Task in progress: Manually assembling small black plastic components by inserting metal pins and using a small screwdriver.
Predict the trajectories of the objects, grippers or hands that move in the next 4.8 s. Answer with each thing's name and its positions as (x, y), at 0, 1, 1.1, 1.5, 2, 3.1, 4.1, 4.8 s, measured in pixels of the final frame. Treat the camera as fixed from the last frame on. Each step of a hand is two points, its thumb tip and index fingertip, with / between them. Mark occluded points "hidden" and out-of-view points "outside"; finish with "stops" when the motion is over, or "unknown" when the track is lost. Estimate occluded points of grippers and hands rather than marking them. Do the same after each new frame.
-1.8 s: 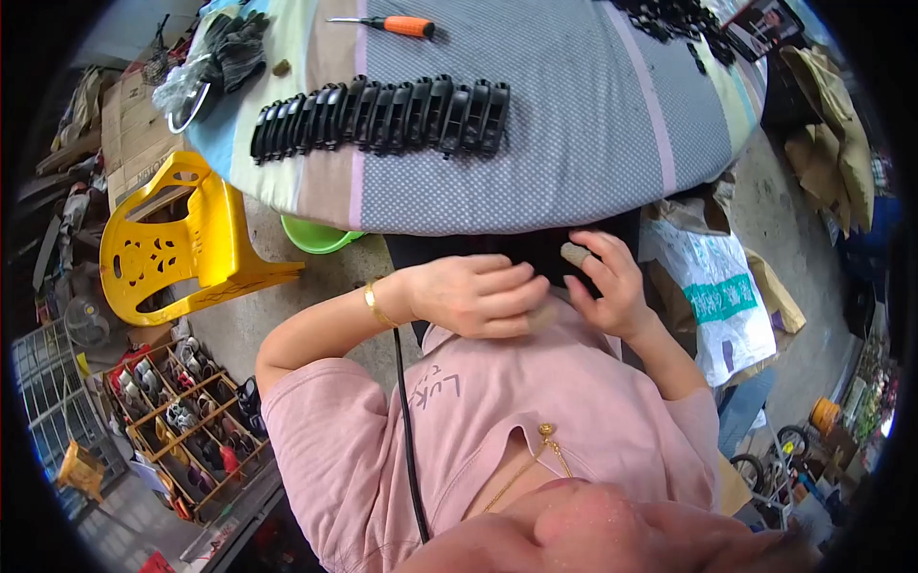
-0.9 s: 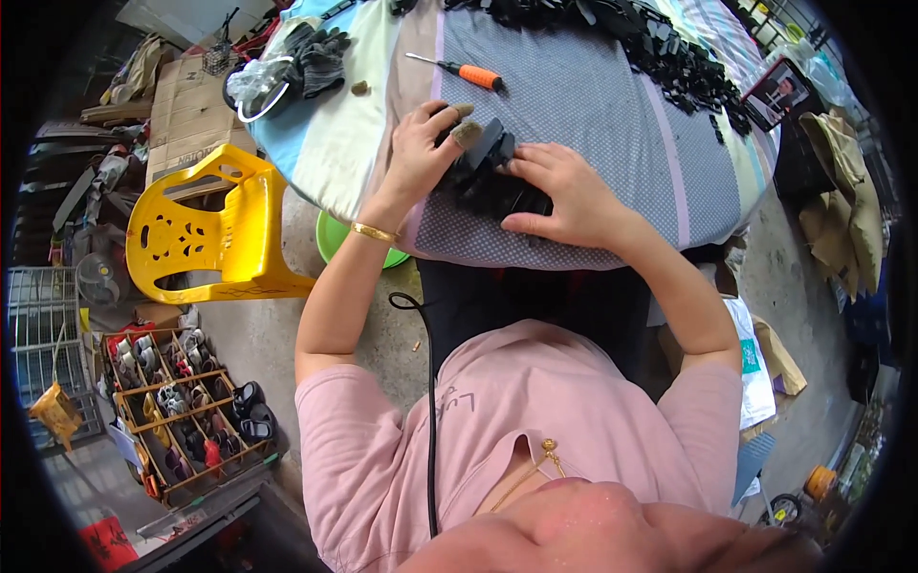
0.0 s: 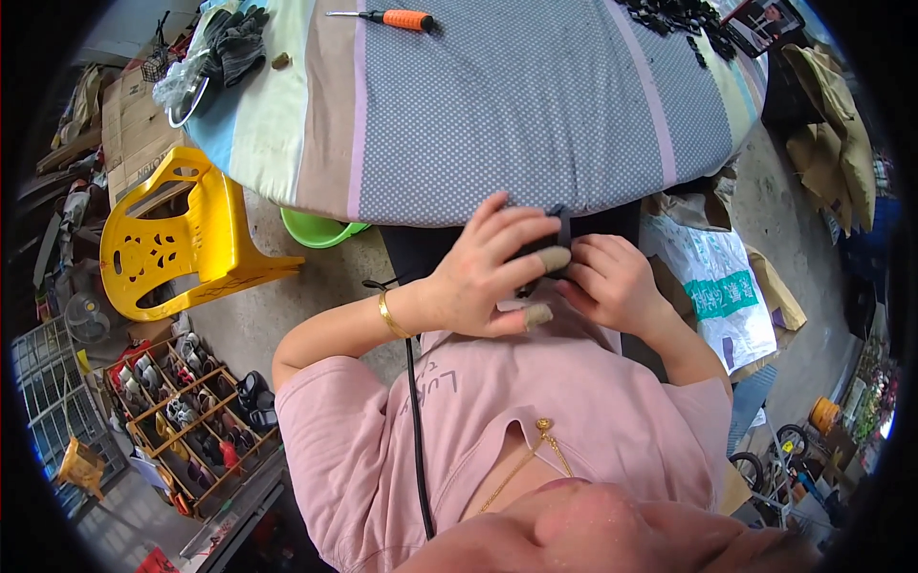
orange-handled screwdriver: (392, 19) outside outside (569, 7) outside outside stops
oblong black plastic part: hidden hidden hidden hidden hidden outside (519, 1) (544, 28)
left hand: (542, 311)/(557, 254) (548, 26)/(527, 11) (573, 11)/outside outside outside outside outside (488, 2)/outside
right hand: (565, 289)/(570, 269) (626, 10)/(632, 4) outside outside (567, 4)/(565, 3) outside outside (537, 33)/(542, 15)

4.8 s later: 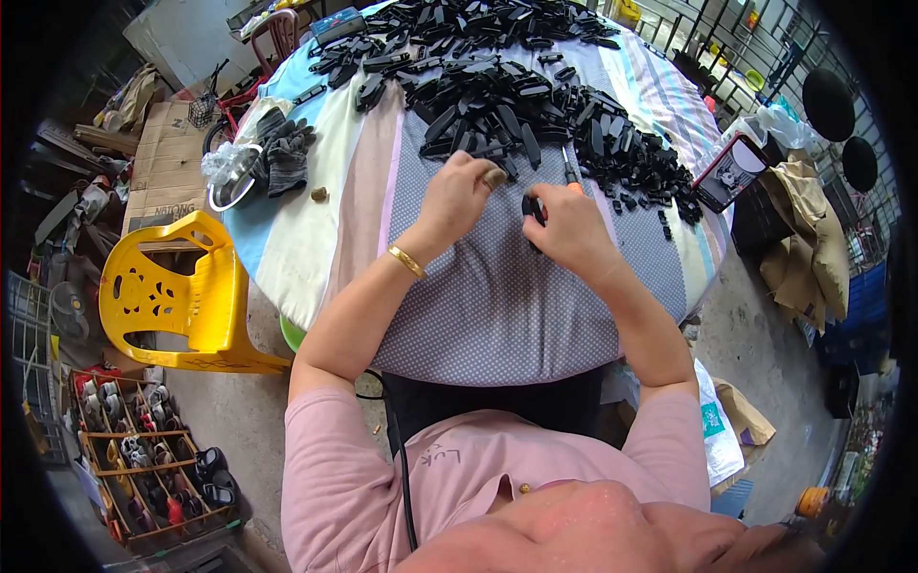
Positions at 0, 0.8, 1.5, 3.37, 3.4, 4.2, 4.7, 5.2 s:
oblong black plastic part: (534, 219) (522, 236) stops
oblong black plastic part: (491, 160) (507, 179) (516, 193) (525, 190) (538, 198) (543, 236) stops
left hand: (494, 184)/(492, 168) (490, 170)/(509, 167) (517, 196)/(509, 168) (495, 169)/(498, 160) (493, 169)/(492, 157) (501, 219)/(499, 202) (535, 224)/(519, 198) (490, 188)/(485, 169)
right hand: (528, 219)/(535, 201) (605, 179)/(612, 173) (540, 181)/(530, 167) (531, 212)/(536, 179) (540, 212)/(545, 179) (615, 188)/(618, 181) (605, 191)/(612, 180) (561, 161)/(559, 150)

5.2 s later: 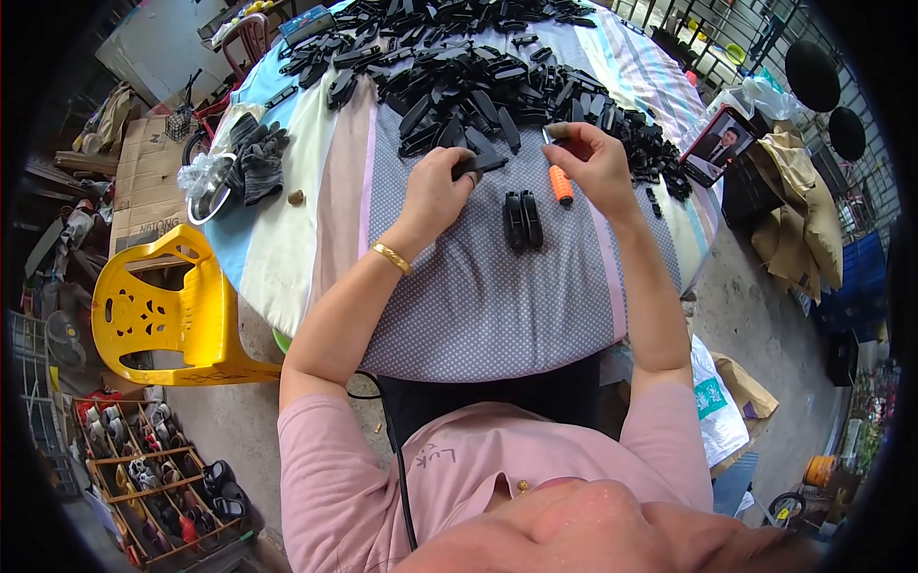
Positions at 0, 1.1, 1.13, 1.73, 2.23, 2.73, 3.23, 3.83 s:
oblong black plastic part: (479, 165) (489, 189) (489, 188) (509, 191) (508, 191) (498, 194) (519, 164) (546, 236)
left hand: (475, 177)/(469, 157) (477, 169)/(500, 162) (478, 170)/(500, 163) (499, 178)/(515, 163) (499, 176)/(512, 159) (495, 175)/(506, 157) (498, 157)/(507, 143) (447, 157)/(436, 134)
right hand: (546, 144)/(544, 133) (519, 167)/(518, 151) (518, 168)/(517, 152) (529, 170)/(527, 156) (527, 174)/(529, 172) (523, 179)/(519, 161) (522, 188)/(524, 161) (565, 185)/(564, 175)

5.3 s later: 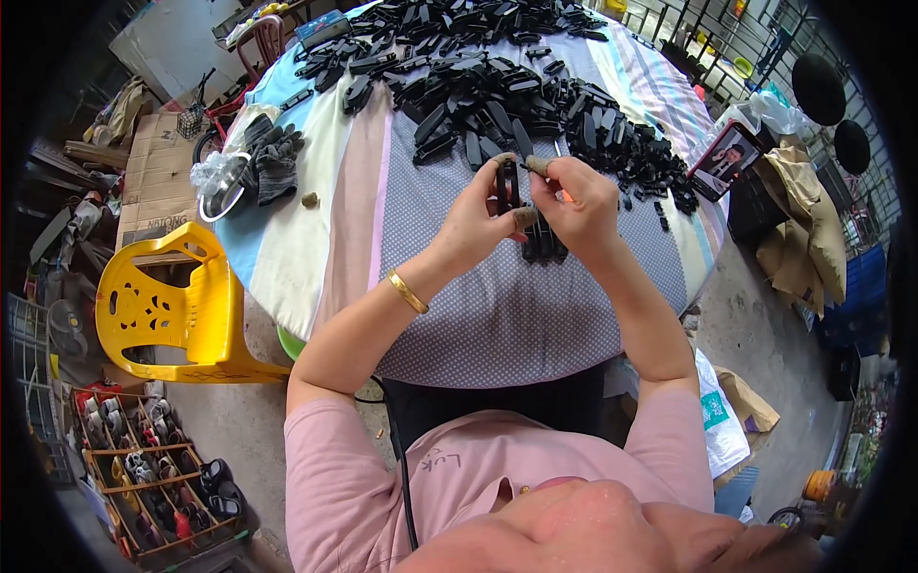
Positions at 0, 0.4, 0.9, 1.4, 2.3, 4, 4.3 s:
oblong black plastic part: (506, 188) (507, 193) (499, 188) (500, 182) (502, 221) (512, 240) (511, 251)
left hand: (530, 215)/(515, 169) (524, 215)/(518, 180) (520, 208)/(517, 179) (519, 203)/(518, 167) (501, 254)/(502, 202) (506, 225)/(520, 211) (503, 212)/(503, 196)
right hand: (535, 177)/(539, 170) (529, 185)/(533, 178) (510, 196)/(513, 183) (514, 190)/(515, 169) (495, 221)/(509, 208) (553, 250)/(545, 219) (562, 218)/(554, 186)

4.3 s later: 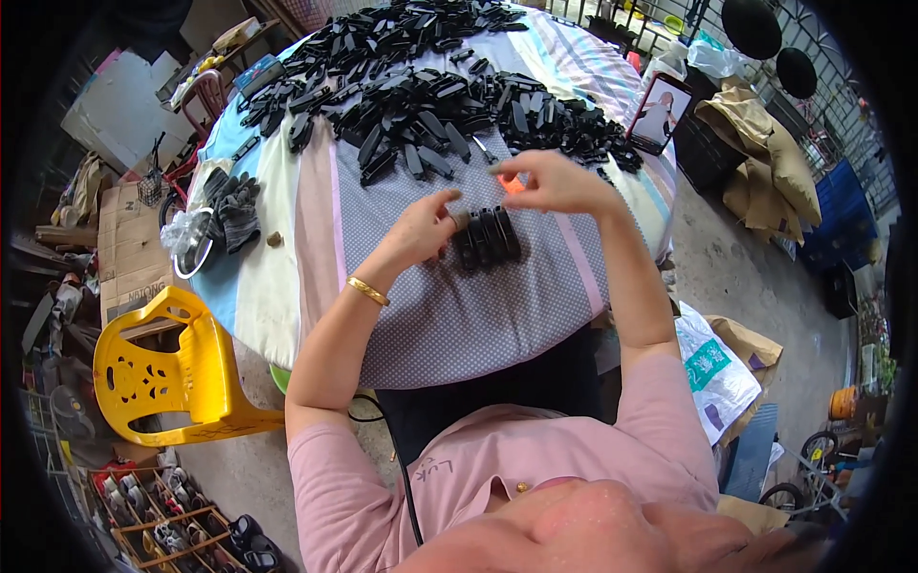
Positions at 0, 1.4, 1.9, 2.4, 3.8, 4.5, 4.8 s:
right hand: (508, 203)/(495, 176) (547, 165)/(559, 159) (545, 172)/(557, 162) (567, 177)/(565, 164) (457, 170)/(451, 158) (459, 184)/(464, 175) (447, 199)/(447, 177)

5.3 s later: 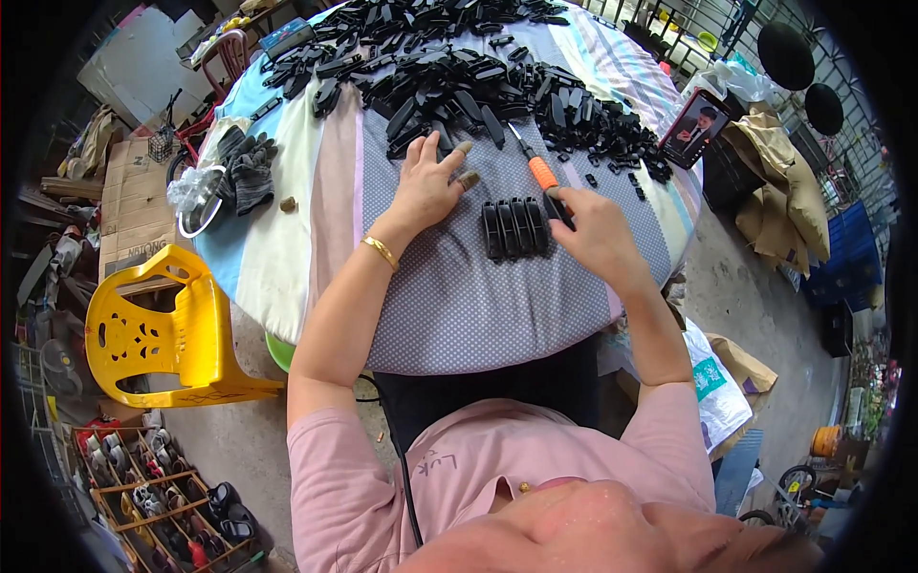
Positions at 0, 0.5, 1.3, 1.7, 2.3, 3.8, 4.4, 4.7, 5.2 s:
oblong black plastic part: (440, 142) (440, 147) (435, 157) (436, 160) (441, 164) (471, 176) (480, 179) stops
left hand: (460, 177)/(462, 148) (432, 163)/(436, 140) (434, 163)/(436, 145) (435, 161)/(440, 152) (445, 160)/(446, 154) (460, 173)/(480, 154) (469, 175)/(486, 157) (477, 179)/(490, 156) (479, 177)/(490, 152)
right hand: (554, 218)/(553, 193) (542, 183)/(544, 161) (559, 202)/(556, 197) (559, 220)/(556, 198) (557, 210)/(559, 195) (511, 157)/(497, 138) (510, 158)/(509, 143) (506, 165)/(511, 156) (501, 167)/(504, 158)

